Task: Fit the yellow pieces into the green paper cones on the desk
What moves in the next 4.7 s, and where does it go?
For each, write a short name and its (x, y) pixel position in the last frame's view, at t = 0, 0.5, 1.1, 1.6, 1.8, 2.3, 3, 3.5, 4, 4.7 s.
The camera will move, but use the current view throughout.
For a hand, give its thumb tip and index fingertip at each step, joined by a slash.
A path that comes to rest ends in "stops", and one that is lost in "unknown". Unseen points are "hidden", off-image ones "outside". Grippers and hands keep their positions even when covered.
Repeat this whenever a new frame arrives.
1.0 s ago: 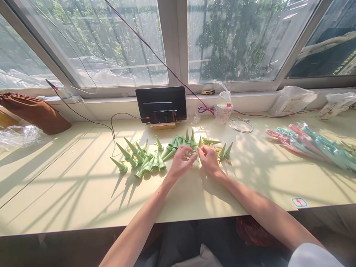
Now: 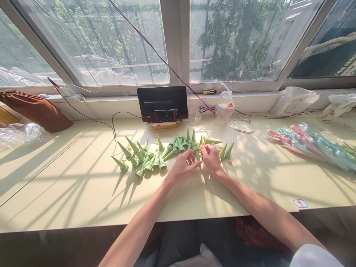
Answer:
left hand: (202, 162)/(196, 159) (199, 161)/(197, 156) (196, 159)/(197, 153) (195, 158)/(197, 155) (196, 158)/(196, 154) (195, 150)/(195, 155) (196, 152)/(194, 152) (195, 152)/(192, 148) (195, 155)/(194, 147) (196, 154)/(199, 153)

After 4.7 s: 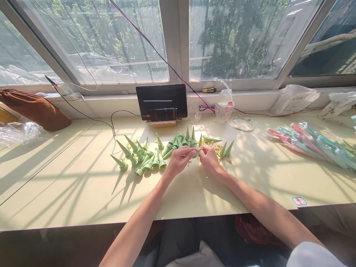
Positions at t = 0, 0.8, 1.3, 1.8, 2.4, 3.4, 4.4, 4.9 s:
left hand: (196, 152)/(199, 151) (202, 158)/(196, 158) (201, 161)/(196, 158) (197, 159)/(196, 156) (191, 156)/(197, 154) (195, 149)/(194, 162) (197, 155)/(195, 159) (198, 158)/(196, 157)

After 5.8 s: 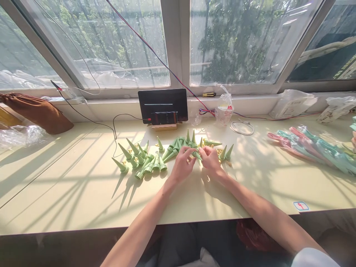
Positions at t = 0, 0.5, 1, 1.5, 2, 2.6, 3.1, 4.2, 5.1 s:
green paper cone: (196, 156) (195, 159) (196, 162) (196, 163) (195, 163) (192, 159) (193, 160) (191, 158) (190, 155)
left hand: (196, 157)/(197, 154) (190, 151)/(192, 165) (189, 157)/(194, 167) (193, 159)/(195, 172) (194, 161)/(199, 175) (196, 154)/(197, 163) (195, 152)/(191, 164) (193, 151)/(193, 156) (191, 151)/(191, 159)
right hand: (199, 148)/(202, 156) (198, 150)/(201, 157) (198, 153)/(199, 159) (198, 154)/(198, 160) (197, 156)/(197, 162) (197, 154)/(198, 161) (196, 153)/(199, 160) (192, 155)/(196, 159) (191, 157)/(194, 159)

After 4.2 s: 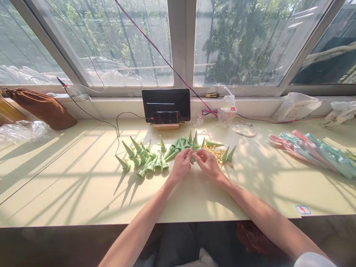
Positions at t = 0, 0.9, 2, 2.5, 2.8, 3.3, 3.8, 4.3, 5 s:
green paper cone: (192, 158) (192, 155) (192, 168) stops
left hand: (195, 150)/(195, 156) (193, 151)/(193, 159) (191, 160)/(191, 155) (188, 151)/(184, 160) (185, 152)/(188, 151) (180, 152)/(183, 151) (183, 156)/(185, 156) (183, 158)/(184, 159) (179, 153)/(181, 156)
right hand: (194, 155)/(197, 159) (192, 157)/(196, 159) (198, 153)/(199, 157) (199, 152)/(201, 157) (198, 152)/(203, 160) (199, 152)/(206, 160) (198, 152)/(199, 154) (195, 157)/(198, 162) (193, 158)/(196, 162)

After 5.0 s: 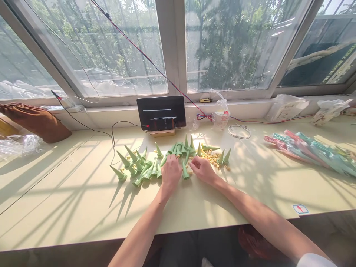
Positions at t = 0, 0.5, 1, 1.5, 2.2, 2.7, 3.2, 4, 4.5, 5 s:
green paper cone: (185, 172) (185, 172) (185, 172) (185, 172) (185, 172) (185, 172) (185, 172) (183, 173) (182, 165) (180, 161)
small yellow piece: (190, 162) (191, 158) (190, 159) (191, 159) (190, 159) (190, 159) (196, 155) (194, 157) stops
left hand: (176, 159)/(178, 162) (185, 158)/(186, 162) (189, 160)/(190, 164) (188, 160)/(190, 163) (188, 158)/(190, 162) (188, 157)/(188, 164) (188, 161)/(188, 163) (186, 166)/(188, 168) (183, 157)/(186, 154) (180, 155)/(182, 151)
right hand: (190, 163)/(194, 168) (193, 156)/(192, 155) (193, 157)/(191, 158) (192, 157)/(194, 161) (192, 159)/(192, 160) (192, 159)/(193, 162) (196, 155)/(197, 158) (194, 156)/(196, 160) stops

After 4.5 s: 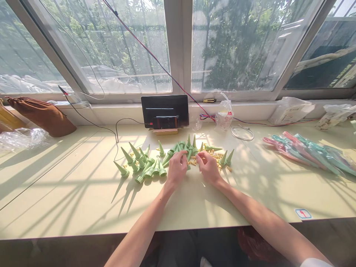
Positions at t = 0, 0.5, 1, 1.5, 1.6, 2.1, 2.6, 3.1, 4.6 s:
green paper cone: (187, 163) (185, 159) (185, 160) (185, 160) (185, 159) (187, 160) (188, 155) (190, 157) (187, 154)
left hand: (185, 156)/(189, 153) (183, 154)/(184, 150) (182, 153)/(184, 151) (182, 153)/(185, 151) (182, 153)/(185, 151) (185, 153)/(188, 152) (193, 156)/(191, 147) stops

